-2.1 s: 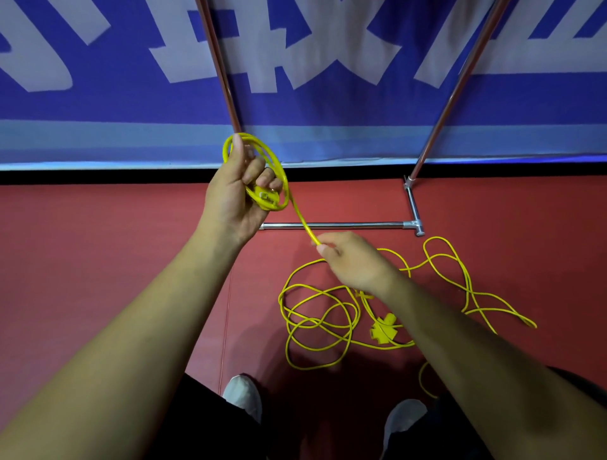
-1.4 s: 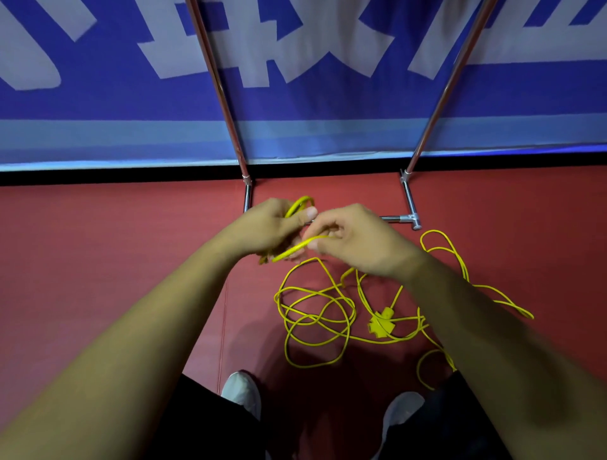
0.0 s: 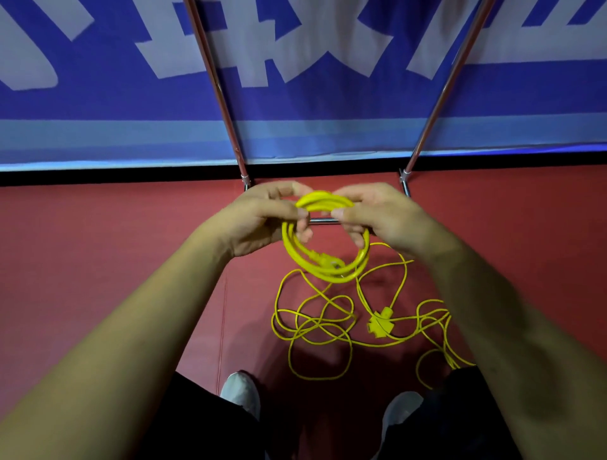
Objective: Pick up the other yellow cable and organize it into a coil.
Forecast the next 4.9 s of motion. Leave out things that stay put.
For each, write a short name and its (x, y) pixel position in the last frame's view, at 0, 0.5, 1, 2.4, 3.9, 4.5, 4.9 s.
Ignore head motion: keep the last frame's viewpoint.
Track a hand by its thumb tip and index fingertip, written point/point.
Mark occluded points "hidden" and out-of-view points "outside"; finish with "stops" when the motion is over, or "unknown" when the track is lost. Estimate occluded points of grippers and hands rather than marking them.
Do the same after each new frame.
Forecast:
yellow extension cable: (325, 237) (311, 225) (317, 249) (271, 159) (328, 240) (317, 202) (325, 201)
left hand: (307, 218)/(311, 211) (309, 186)/(288, 203) (317, 221)/(301, 232) (234, 134)/(246, 153) (334, 241)/(323, 242) (297, 175)/(297, 190) (308, 180)/(306, 194)
right hand: (329, 211)/(322, 215) (335, 224)/(332, 227) (328, 220)/(326, 227) (317, 235)/(313, 258) (356, 228)/(329, 221) (347, 184)/(342, 199) (341, 196)/(337, 206)

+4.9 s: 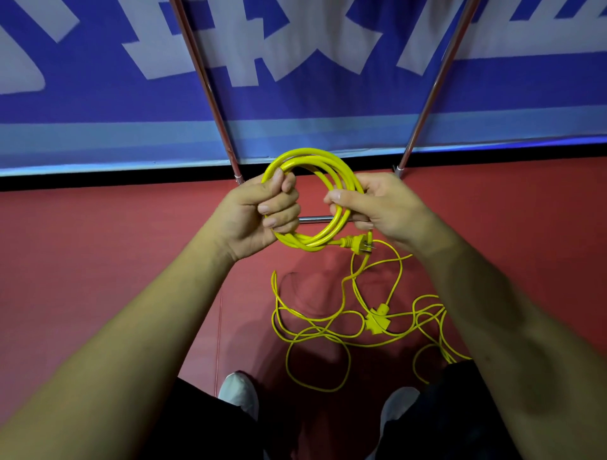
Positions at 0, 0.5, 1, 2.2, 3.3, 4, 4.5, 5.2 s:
yellow extension cable: (314, 199) (303, 250) (304, 276) (289, 216) (290, 176) (320, 213) (315, 266) (310, 218)
left hand: (296, 179)/(294, 193) (320, 225)/(302, 238) (325, 265)/(308, 274) (287, 192)/(266, 208) (255, 148)/(268, 174) (306, 207)/(316, 187) (308, 211)/(317, 236) (302, 188)/(293, 206)
right hand: (331, 194)/(327, 204) (324, 238)/(338, 238) (325, 256)/(326, 257) (364, 182)/(356, 185) (326, 184)/(316, 202) (349, 192)/(352, 209) (329, 230)/(335, 242) (331, 208)/(330, 206)

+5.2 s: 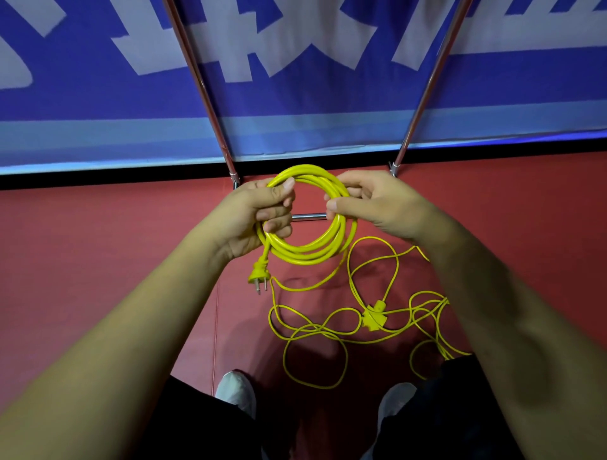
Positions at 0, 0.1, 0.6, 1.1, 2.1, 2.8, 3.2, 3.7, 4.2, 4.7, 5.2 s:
yellow extension cable: (305, 215) (305, 210) (329, 173) (309, 174) (267, 167) (268, 166) (246, 164) (279, 233) (303, 219) (298, 228) (295, 198)
left hand: (296, 184)/(287, 203) (297, 181)/(291, 197) (307, 189)/(308, 182) (282, 164)/(282, 171) (244, 142)/(249, 148) (246, 141)/(253, 146) (267, 156)/(262, 168) (316, 207)/(300, 234) (309, 216)/(293, 222) (300, 202)/(290, 224) (278, 171)/(281, 194)
right hand: (326, 205)/(325, 203) (327, 197)/(327, 197) (354, 160)/(355, 171) (339, 179)/(335, 188) (331, 204)/(325, 215) (312, 223)/(299, 219) (292, 254)/(277, 252) (314, 221)/(315, 202) (320, 193)/(320, 185) (333, 194)/(332, 185) (326, 172)/(310, 181)

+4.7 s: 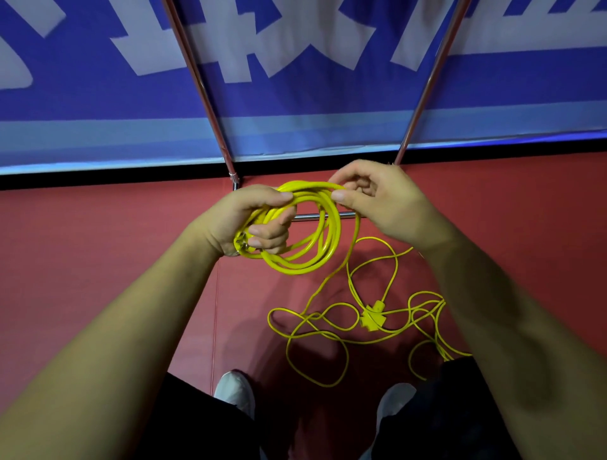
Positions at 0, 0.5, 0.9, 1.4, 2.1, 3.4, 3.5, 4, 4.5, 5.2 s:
yellow extension cable: (296, 228) (293, 198) (318, 241) (304, 180) (299, 222) (252, 162) (250, 163) (244, 158) (271, 174) (304, 208)
left hand: (297, 202)/(288, 224) (276, 171)/(278, 194) (312, 215)/(307, 219) (275, 159)/(278, 172) (295, 207)/(268, 209) (228, 138)/(229, 146) (224, 142)/(222, 148) (233, 141)/(235, 142) (275, 174)/(270, 174) (301, 218)/(287, 210)
right hand: (331, 194)/(330, 185) (323, 172)/(307, 181) (320, 202)/(331, 220) (326, 178)/(323, 183) (330, 186)/(331, 201) (316, 224)/(303, 227) (313, 224)/(299, 225) (298, 250)/(284, 243) (310, 263)/(283, 246) (330, 229)/(324, 228)

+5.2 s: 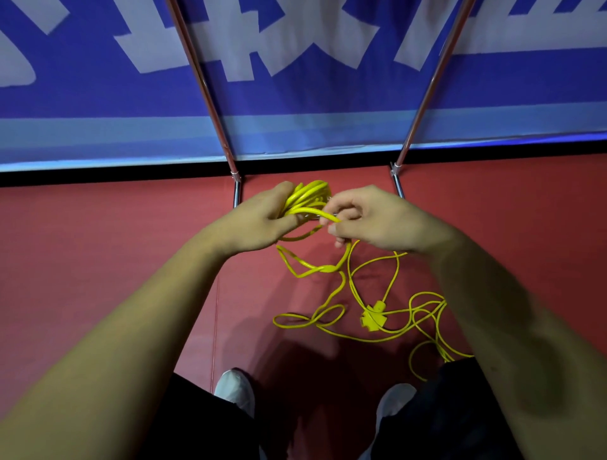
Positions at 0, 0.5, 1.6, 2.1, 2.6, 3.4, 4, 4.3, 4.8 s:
yellow extension cable: (305, 207) (306, 220) (315, 175) (302, 266) (291, 229) (281, 244) (271, 187) (264, 185) (243, 173)
left hand: (302, 217)/(288, 209) (281, 219)/(289, 212) (286, 193)/(301, 177) (306, 252)/(315, 234) (289, 207)/(296, 203) (281, 221)/(289, 213) (247, 155)/(256, 156) (240, 159)/(245, 159) (211, 159)/(215, 161)
right hand: (331, 228)/(325, 228) (334, 196)/(346, 199) (346, 170)/(336, 156) (317, 247)/(299, 229) (350, 175)/(343, 187) (357, 173)/(371, 195) (353, 176)/(331, 188) (332, 217)/(328, 220) (350, 203)/(340, 208)

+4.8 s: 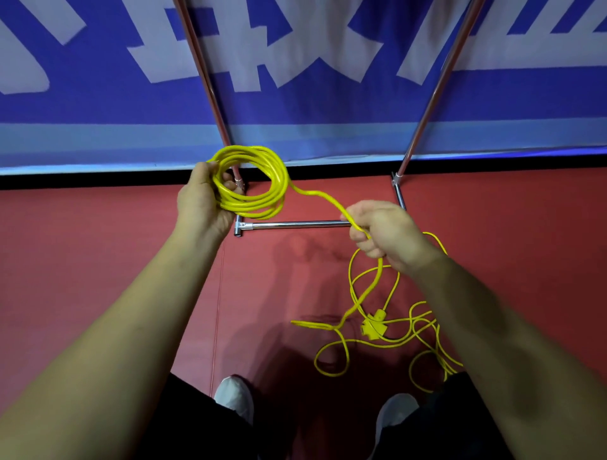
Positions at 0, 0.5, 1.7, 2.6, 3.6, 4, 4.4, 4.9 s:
yellow extension cable: (250, 182) (270, 180) (276, 191) (305, 254) (319, 234) (306, 207) (300, 208) (331, 252)
left hand: (220, 168)/(224, 170) (240, 161)/(244, 163) (270, 159)/(253, 152) (330, 246)/(328, 225) (311, 187)/(324, 186) (277, 158)/(301, 175) (268, 159)/(291, 176) (305, 242)/(315, 220)
right hand: (354, 213)/(344, 218) (330, 227)/(315, 227) (304, 272)/(298, 265) (328, 233)/(337, 219) (343, 190)/(355, 205) (355, 172)/(356, 206) (320, 195)/(329, 213) (337, 231)/(337, 224)

